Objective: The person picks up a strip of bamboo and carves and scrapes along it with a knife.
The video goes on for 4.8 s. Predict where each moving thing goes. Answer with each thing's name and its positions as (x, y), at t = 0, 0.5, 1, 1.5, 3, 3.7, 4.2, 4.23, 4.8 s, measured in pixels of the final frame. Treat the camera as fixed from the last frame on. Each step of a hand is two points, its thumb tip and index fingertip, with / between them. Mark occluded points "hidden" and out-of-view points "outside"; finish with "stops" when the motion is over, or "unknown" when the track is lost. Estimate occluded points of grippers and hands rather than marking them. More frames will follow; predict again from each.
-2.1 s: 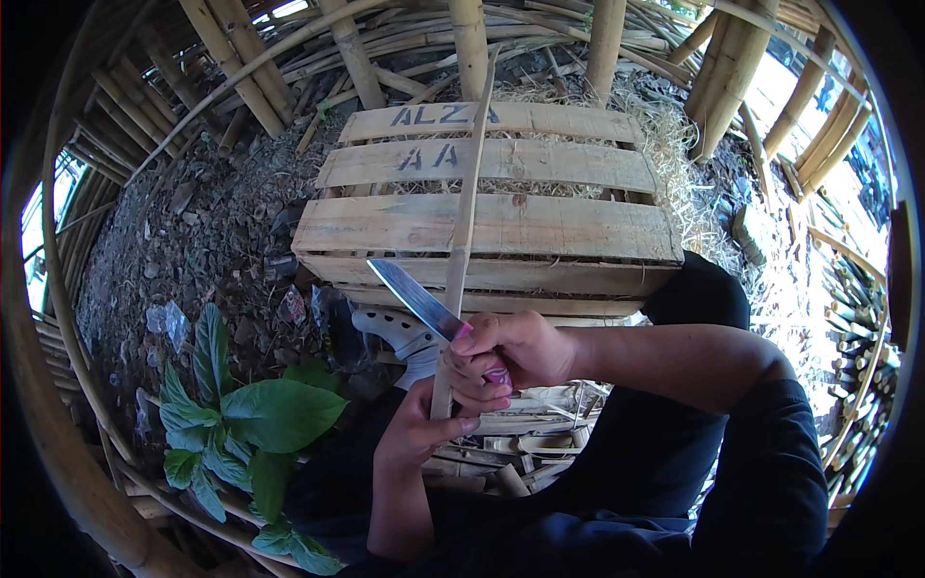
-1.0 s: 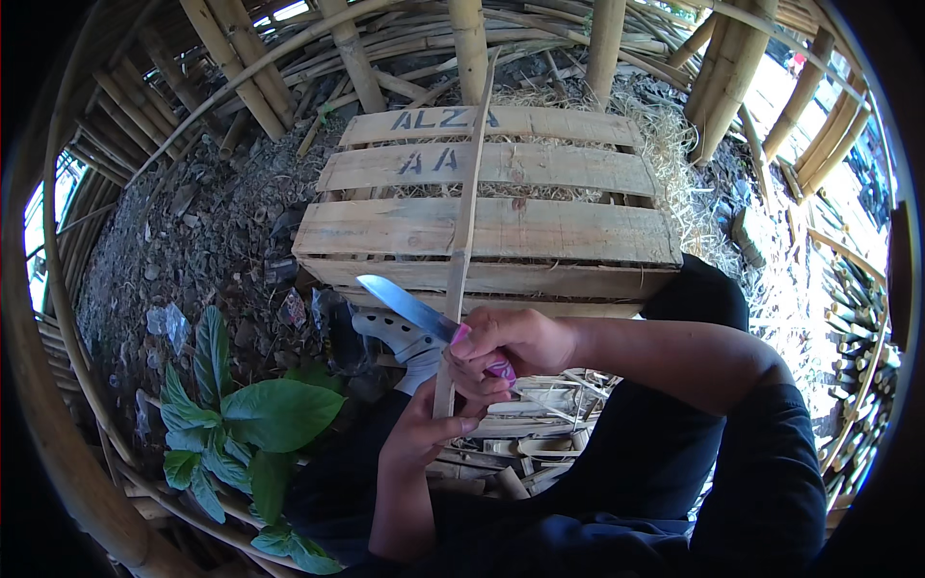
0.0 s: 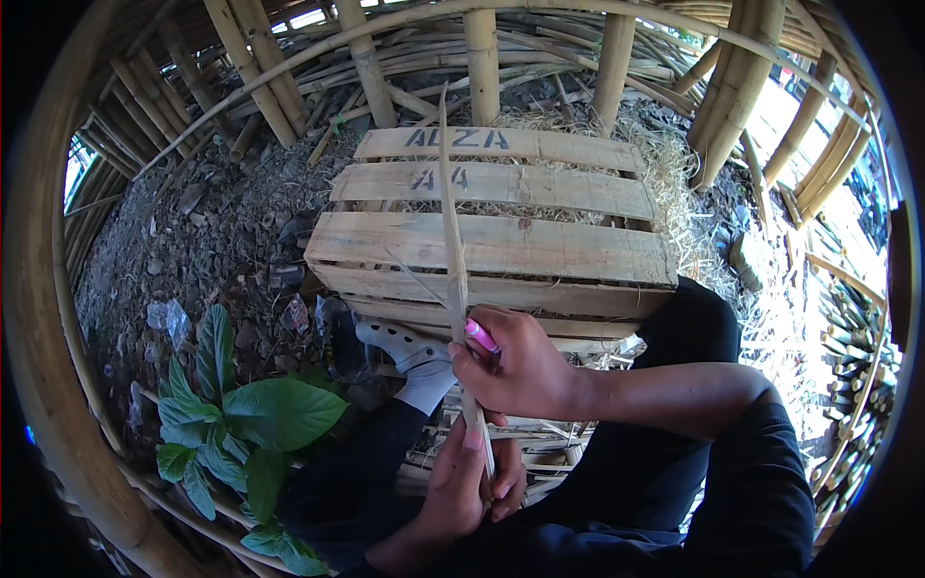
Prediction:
long bamboo strip: (457, 277) (452, 246) (435, 254) (445, 249) (432, 250) (439, 253) (435, 254) (433, 254) (439, 258)
knife with pink handle: (462, 321) (460, 273) (436, 329) (433, 360) (450, 308) (423, 358) (430, 340) (425, 344) (423, 374)
left hand: (471, 427)/(511, 419) (456, 389)/(483, 398) (415, 390)/(436, 406) (438, 397)/(458, 402) (404, 379)/(424, 402) (420, 389)/(446, 416) (414, 385)/(441, 413) (412, 385)/(437, 413) (415, 399)/(446, 433)
right hand: (459, 350)/(483, 352) (472, 303)/(481, 295) (448, 347)/(463, 336) (447, 375)/(454, 363) (469, 311)/(482, 315) (435, 350)/(471, 354) (443, 340)/(479, 341) stops

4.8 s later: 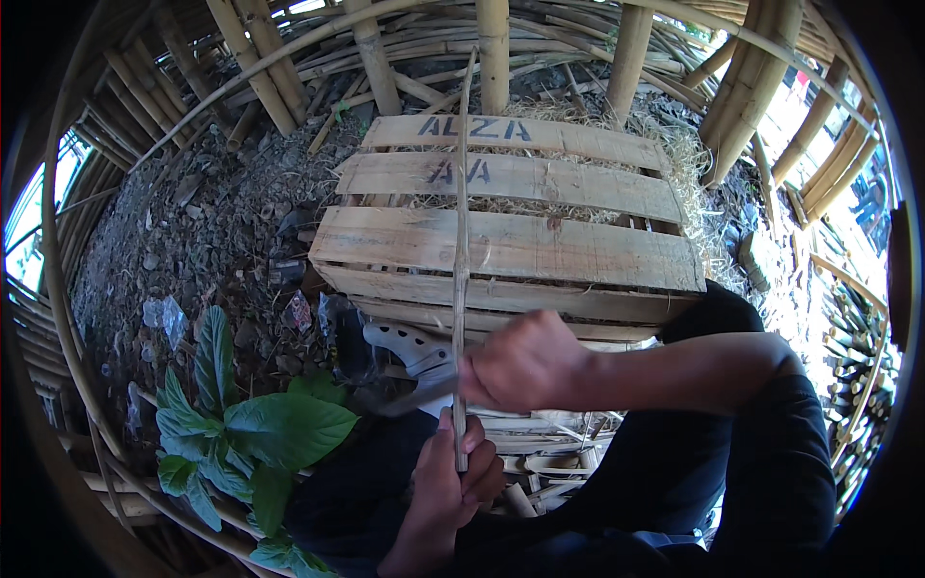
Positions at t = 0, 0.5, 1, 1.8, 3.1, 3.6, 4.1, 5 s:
knife with pink handle: (445, 387) (450, 346) (453, 360) (452, 406) (462, 406) (448, 408) (448, 399) (470, 295)
left hand: (437, 415)/(471, 451) (443, 424)/(475, 459) (429, 417)/(452, 454) (441, 424)/(466, 461) (442, 421)/(473, 458) (433, 420)/(466, 458) (430, 418)/(461, 457) (442, 423)/(475, 463)
right hand: (468, 349)/(509, 356) (481, 302)/(522, 312) (477, 343)/(518, 355) (468, 356)/(510, 362) (479, 367)/(519, 371) (467, 358)/(513, 367) (471, 348)/(509, 357) (482, 307)/(520, 323)

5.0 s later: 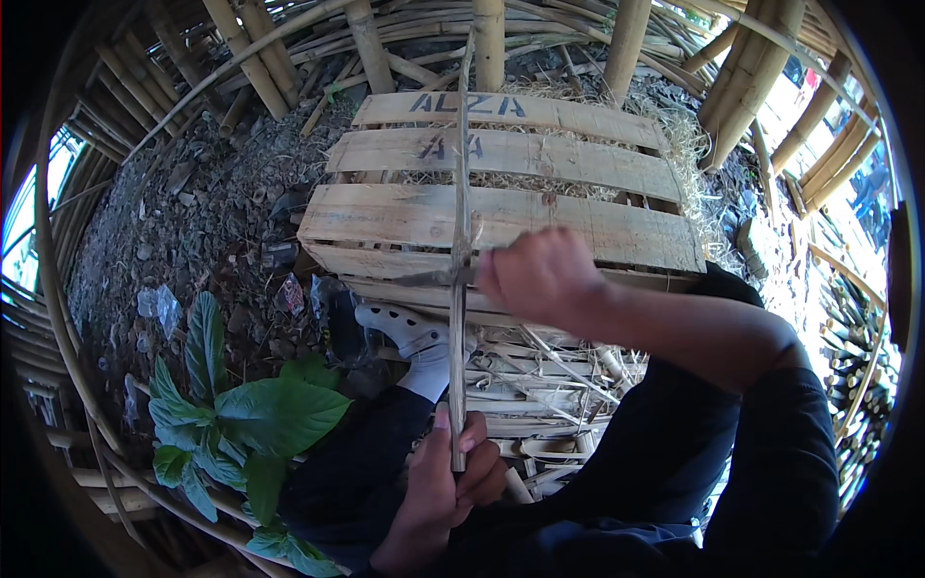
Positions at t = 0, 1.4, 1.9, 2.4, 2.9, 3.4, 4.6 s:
long bamboo strip: (461, 246) (466, 251) (474, 244) (466, 239) (475, 250) (463, 255) (442, 247)
knife with pink handle: (460, 275) (464, 329) (474, 260) (464, 254) (463, 309) (480, 318) (446, 304)
left hand: (432, 406)/(466, 448) (445, 411)/(479, 452) (451, 409)/(485, 452) (453, 403)/(489, 441) (464, 396)/(508, 425) (446, 389)/(493, 396) (422, 386)/(433, 416)
right hand: (471, 286)/(511, 303) (477, 273)/(520, 276) (479, 252)/(516, 255) (478, 237)/(519, 246) (469, 335)/(502, 338) (498, 333)/(516, 323) (465, 300)/(505, 315)

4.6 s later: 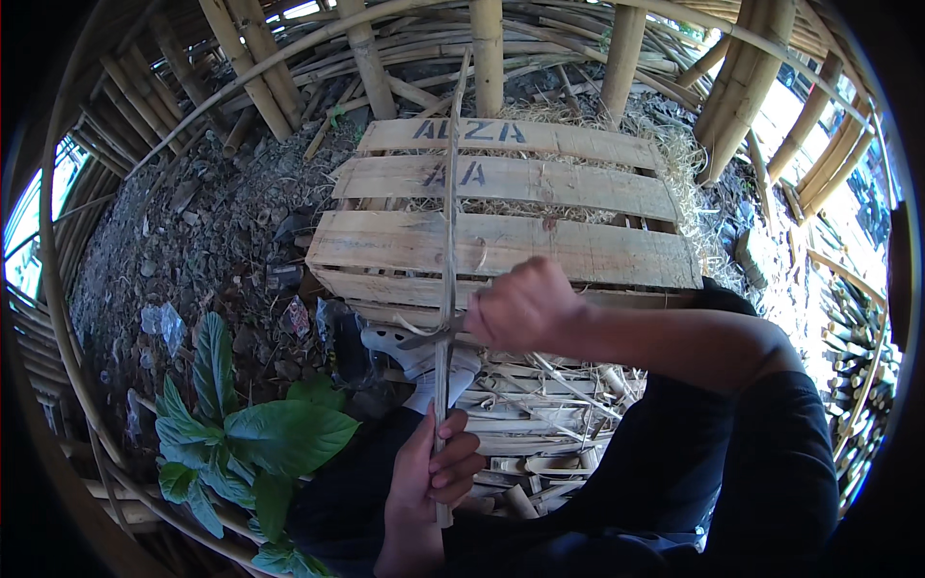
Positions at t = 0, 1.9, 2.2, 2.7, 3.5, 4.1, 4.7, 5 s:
long bamboo strip: (448, 275) (463, 285) (466, 280) (463, 278) (475, 283) (461, 276) stops
knife with pink handle: (452, 329) (456, 318) (450, 366) (458, 332) (471, 396) (498, 397) (490, 393) (487, 392)
left hand: (430, 408)/(441, 437) (443, 413)/(460, 446) (443, 410)/(459, 441) (440, 407)/(453, 437) (489, 412)/(504, 409) (492, 407)/(513, 417) (481, 406)/(500, 413) (480, 409)/(495, 410)
right hand: (471, 325)/(509, 338) (481, 308)/(512, 316) (468, 331)/(513, 341) (471, 323)/(515, 335) (514, 427)/(503, 397) (660, 398)/(651, 351) (637, 353)/(634, 324) (547, 457)/(496, 386)

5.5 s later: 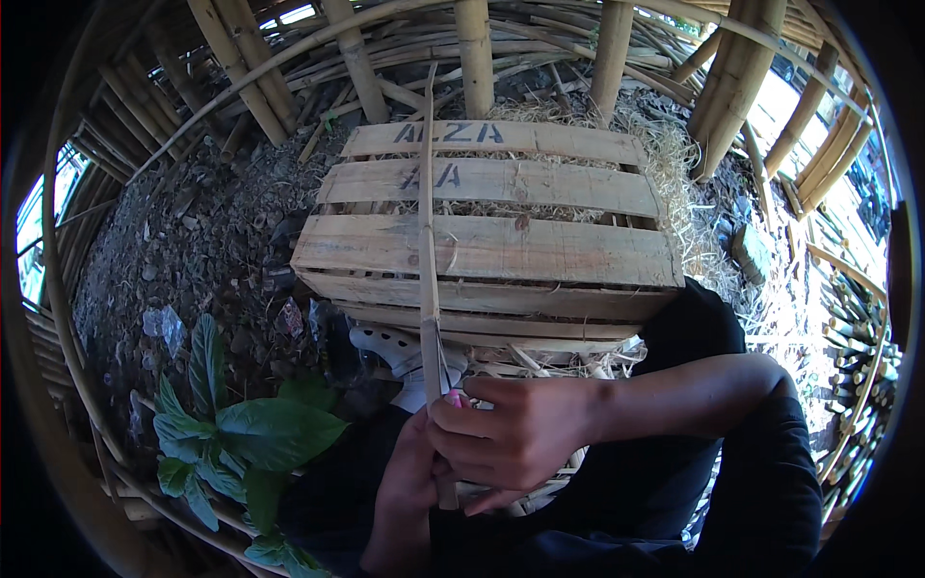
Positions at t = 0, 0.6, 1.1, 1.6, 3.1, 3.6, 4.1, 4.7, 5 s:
left hand: (439, 406)/(460, 404) (430, 433)/(455, 402) (453, 451)/(456, 400) (444, 445)/(458, 404) (440, 443)/(452, 400) (431, 452)/(453, 399) (460, 441)/(456, 403) (456, 443)/(456, 401) (453, 437)/(449, 396)
right hand: (475, 506)/(452, 446) (483, 531)/(494, 484) (472, 530)/(485, 487) (472, 527)/(479, 486) (477, 528)/(491, 487) (475, 528)/(484, 488) (479, 527)/(470, 491) (487, 524)/(514, 485) (484, 520)/(512, 479)

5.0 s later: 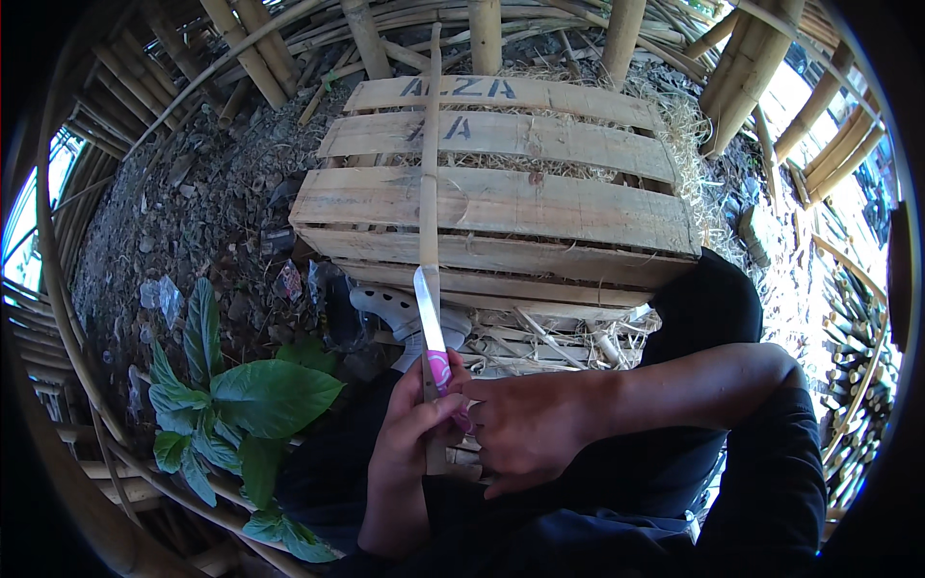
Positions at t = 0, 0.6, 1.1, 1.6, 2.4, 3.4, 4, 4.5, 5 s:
long bamboo strip: (429, 227) (430, 229) (428, 228) (429, 226) (439, 228) (464, 224) (520, 238) (535, 279) (509, 253)
knife with pink handle: (435, 348) (439, 349) (436, 346) (436, 346) (454, 346) (470, 233) (505, 124) (477, 179) (470, 156)
left hand: (461, 403)/(457, 358) (472, 404)/(463, 361) (468, 400)/(460, 359) (466, 410)/(457, 356) (435, 359)/(474, 360) (452, 385)/(467, 359) (504, 434)/(505, 398) (538, 404)/(535, 390) (483, 330)/(510, 324)
right hand: (491, 493)/(521, 449) (494, 493)/(521, 458) (497, 501)/(528, 465) (494, 494)/(524, 455) (459, 364)/(485, 352) (507, 260)/(493, 240) (513, 147)/(521, 136) (483, 224)/(502, 228) (476, 200)/(482, 194)

